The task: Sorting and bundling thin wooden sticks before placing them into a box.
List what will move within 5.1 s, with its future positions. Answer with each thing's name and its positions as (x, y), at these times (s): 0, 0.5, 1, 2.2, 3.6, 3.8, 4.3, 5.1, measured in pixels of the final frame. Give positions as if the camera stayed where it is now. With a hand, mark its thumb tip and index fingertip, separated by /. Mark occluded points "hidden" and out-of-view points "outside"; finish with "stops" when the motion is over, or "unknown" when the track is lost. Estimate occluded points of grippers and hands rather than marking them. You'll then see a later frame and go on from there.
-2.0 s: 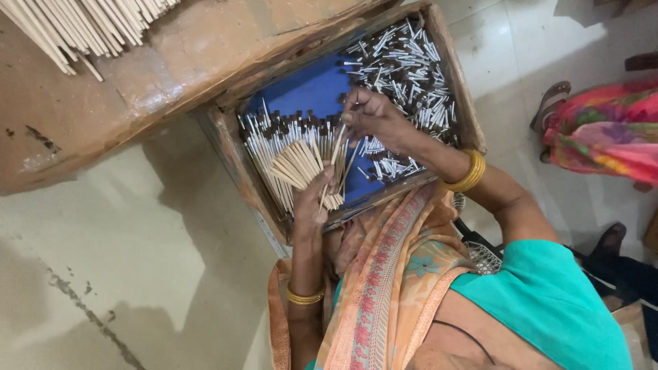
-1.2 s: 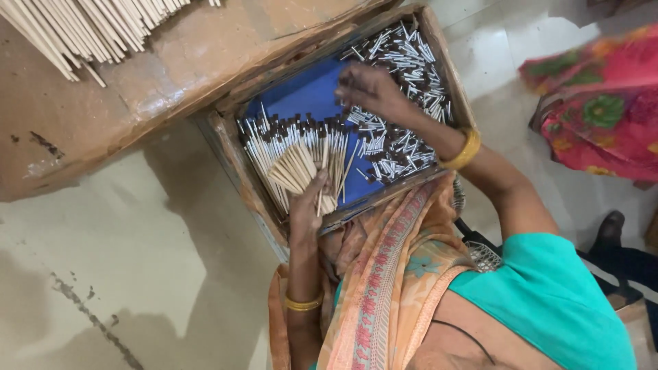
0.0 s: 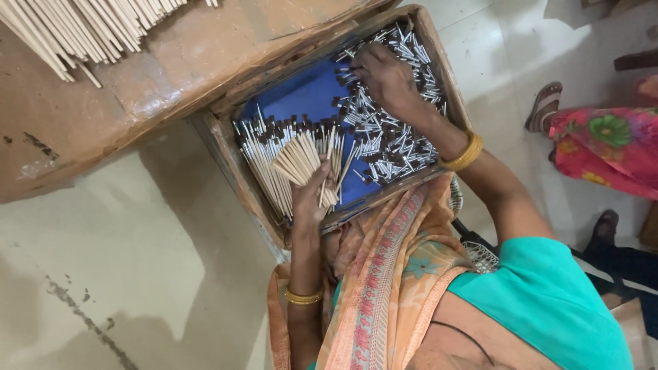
bundle of thin wooden sticks: (303, 166) (308, 165) (309, 183) (291, 191) (293, 185) (303, 179) (308, 187) (303, 174)
brush head with metal ferrule: (355, 70) (347, 124) hidden hidden hidden hidden hidden hidden
brush head with metal ferrule: hidden hidden hidden hidden (322, 124) (328, 133) (331, 136) hidden
left hand: (328, 166)/(327, 158) (333, 164)/(335, 159) (322, 188)/(311, 180) (308, 191)/(306, 187) (318, 183)/(311, 175) (323, 179)/(321, 172) (321, 186)/(314, 177) (328, 171)/(332, 164)
right hand: (361, 67)/(358, 66) (348, 114)/(348, 114) (357, 70)/(347, 67) (328, 84)/(323, 76) (322, 111)/(322, 114) (331, 122)/(330, 123) (333, 129)/(331, 131) (344, 113)/(343, 114)

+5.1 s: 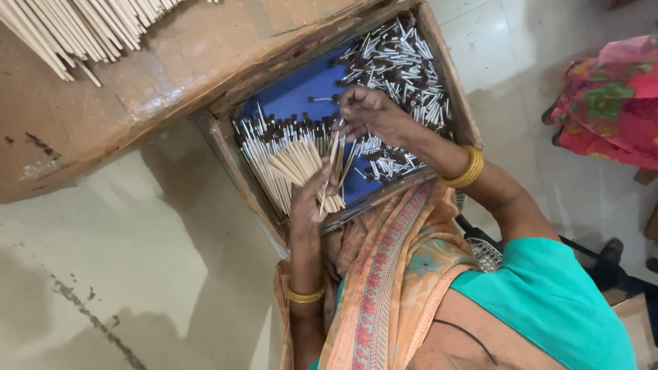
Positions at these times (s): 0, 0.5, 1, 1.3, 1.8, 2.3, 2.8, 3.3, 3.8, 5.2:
bundle of thin wooden sticks: (302, 172) (332, 182) (288, 179) (296, 178) (299, 193) (295, 176) (299, 178) (322, 183) (288, 178) (292, 187)
brush head with metal ferrule: (340, 123) (334, 140) hidden hidden hidden hidden hidden hidden hidden hidden
brush head with metal ferrule: (320, 100) (320, 100) (315, 98) (330, 135) hidden hidden hidden hidden hidden hidden
left hand: (328, 168)/(331, 161) (333, 174)/(326, 163) (310, 180)/(309, 177) (321, 176)/(319, 167) (314, 192)/(311, 186) (319, 174)/(322, 166) (325, 176)/(325, 168) (328, 181)/(324, 173) (313, 178)/(305, 170) (309, 191)/(306, 187)
right hand: (343, 109)/(343, 111) (332, 131)/(335, 133) (314, 106)/(316, 105) (333, 123)/(334, 124) (351, 74)/(350, 62) (337, 106)/(333, 110) (339, 122)/(340, 126) (350, 91)/(348, 100) (337, 73)/(329, 69) (335, 83)/(320, 69)

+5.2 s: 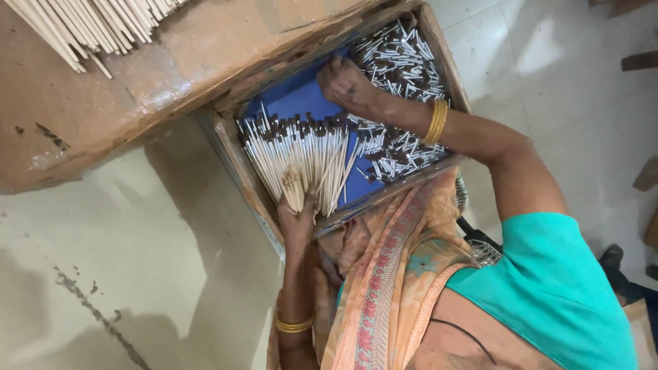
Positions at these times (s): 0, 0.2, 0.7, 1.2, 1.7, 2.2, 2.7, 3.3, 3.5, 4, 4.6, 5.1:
bundle of thin wooden sticks: (294, 191) (288, 182) (314, 182) (299, 190) (305, 174) (298, 174) (332, 183) (298, 185) (295, 189) (292, 191) (301, 175) (321, 187)
brush head with metal ferrule: hidden (321, 95) (337, 138) hidden hidden hidden hidden hidden hidden hidden hidden hidden
brush head with metal ferrule: hidden hidden hidden hidden (345, 123) (337, 132) (342, 142) (337, 152) (331, 148) hidden hidden hidden
left hand: (312, 195)/(308, 192) (307, 182)/(285, 171) (330, 181)/(326, 174) (310, 194)/(290, 181) (329, 169)/(333, 163) (326, 169)/(321, 159) (338, 179)/(330, 169) (327, 185)/(327, 185) (324, 183)/(323, 179) (308, 191)/(305, 187) (326, 176)/(326, 167) (319, 183)/(313, 174)
right hand: (338, 90)/(323, 76) (322, 95)/(328, 95) (338, 125)/(341, 126) (383, 62)/(365, 52) (351, 111)/(349, 112) (349, 125)/(351, 128) (344, 132)/(344, 135) (339, 146)/(337, 148) (334, 149)/(333, 153) (359, 74)/(348, 65) (348, 118)/(345, 119) (342, 112)/(338, 118)

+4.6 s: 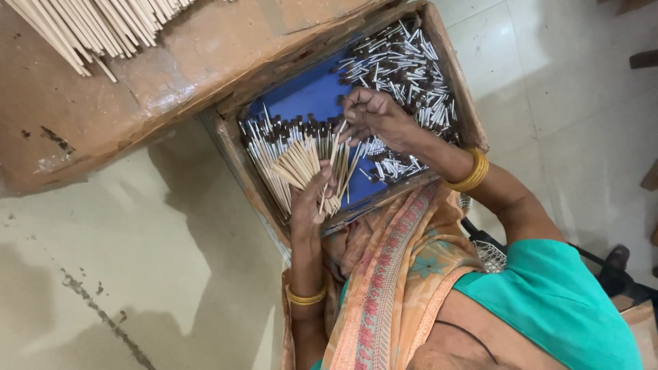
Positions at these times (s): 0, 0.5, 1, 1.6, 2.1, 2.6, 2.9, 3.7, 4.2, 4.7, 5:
bundle of thin wooden sticks: (303, 170) (323, 182) (294, 171) (317, 175) (306, 179) (310, 166) (317, 171) (308, 165) (318, 160) (314, 159) (319, 168)
brush head with metal ferrule: hidden hidden (344, 63) (341, 135) hidden hidden hidden hidden hidden hidden hidden
brush head with metal ferrule: hidden hidden hidden hidden hidden (350, 119) (351, 133) hidden hidden hidden hidden
brush head with metal ferrule: hidden hidden hidden hidden hidden hidden hidden (349, 72) (354, 118) (355, 127) (353, 129)
left hand: (328, 171)/(328, 162) (321, 178)/(316, 169) (318, 171)/(303, 163) (336, 169)/(334, 165) (330, 175)/(300, 166) (331, 167)/(338, 155) (339, 165)/(334, 163) (332, 167)/(325, 160) (341, 163)/(340, 153) (344, 161)/(343, 152) (342, 161)/(340, 160)
right hand: (350, 113)/(347, 114) (344, 107)/(340, 114) (356, 68)/(363, 62) (345, 125)/(342, 128) (347, 67)/(349, 69) (353, 103)/(350, 106) (353, 120)/(352, 124) (350, 69)/(352, 63) (358, 104)/(358, 107) (357, 113)/(360, 117) (356, 116)/(352, 119)

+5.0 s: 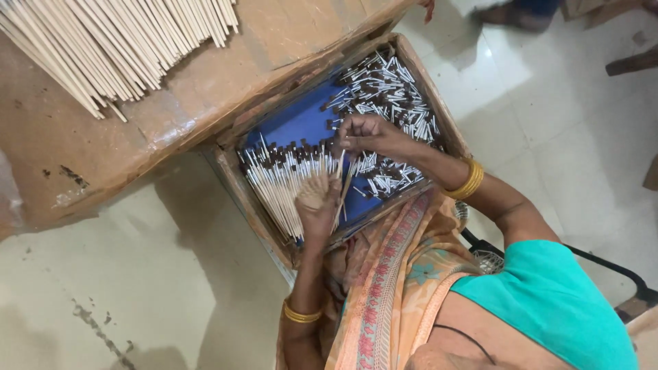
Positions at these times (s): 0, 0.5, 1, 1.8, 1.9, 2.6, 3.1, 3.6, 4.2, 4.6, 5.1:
bundle of thin wooden sticks: (315, 190) (311, 190) (305, 197) (294, 198) (293, 195) (321, 195) (291, 202) (299, 189) (296, 208) (310, 195) (284, 195)
brush head with metal ferrule: hidden hidden hidden (334, 112) (331, 134) (333, 154) hidden hidden hidden hidden hidden
left hand: (336, 182)/(334, 181) (334, 186)/(333, 177) (310, 202)/(312, 193) (312, 195)/(311, 196) (315, 193)/(314, 190) (324, 197)/(320, 183) (300, 206)/(284, 190) (317, 187)/(324, 174) (308, 213)/(307, 202) (319, 193)/(318, 188) (308, 191)/(305, 181)
right hand: (344, 140)/(341, 143) (344, 134)/(345, 142) (349, 107)/(345, 113) (333, 109)/(331, 106) (332, 122)/(330, 124) (330, 142)/(332, 147) (328, 105)/(325, 99) (329, 129)/(330, 132) (338, 101)/(334, 98) (344, 88)/(340, 86) (327, 107)/(327, 99)

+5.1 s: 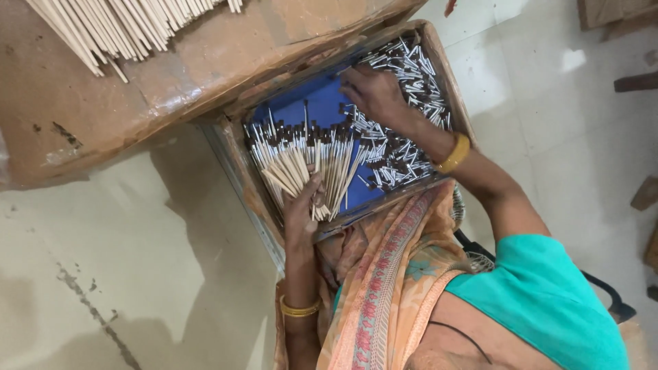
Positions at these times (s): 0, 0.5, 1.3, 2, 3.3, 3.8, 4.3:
bundle of thin wooden sticks: (292, 178) (305, 177) (298, 179) (306, 181) (297, 181) (307, 176) (330, 184)
brush head with metal ferrule: (342, 78) (342, 141) hidden hidden hidden hidden hidden
brush head with metal ferrule: hidden hidden (336, 124) (348, 147) hidden hidden hidden
brush head with metal ferrule: hidden hidden hidden hidden (355, 82) (347, 131) (347, 147)
left hand: (318, 176)/(315, 166) (334, 176)/(335, 173) (324, 180)/(322, 174) (333, 182)/(332, 174) (318, 180)/(315, 179) (328, 176)/(334, 163) (337, 187)/(335, 174)
right hand: (344, 90)/(346, 81) (344, 130)/(344, 131) (339, 113)/(338, 113) (349, 132)/(351, 135) (354, 88)/(350, 81) (353, 118)/(349, 122) (345, 136)/(347, 142)

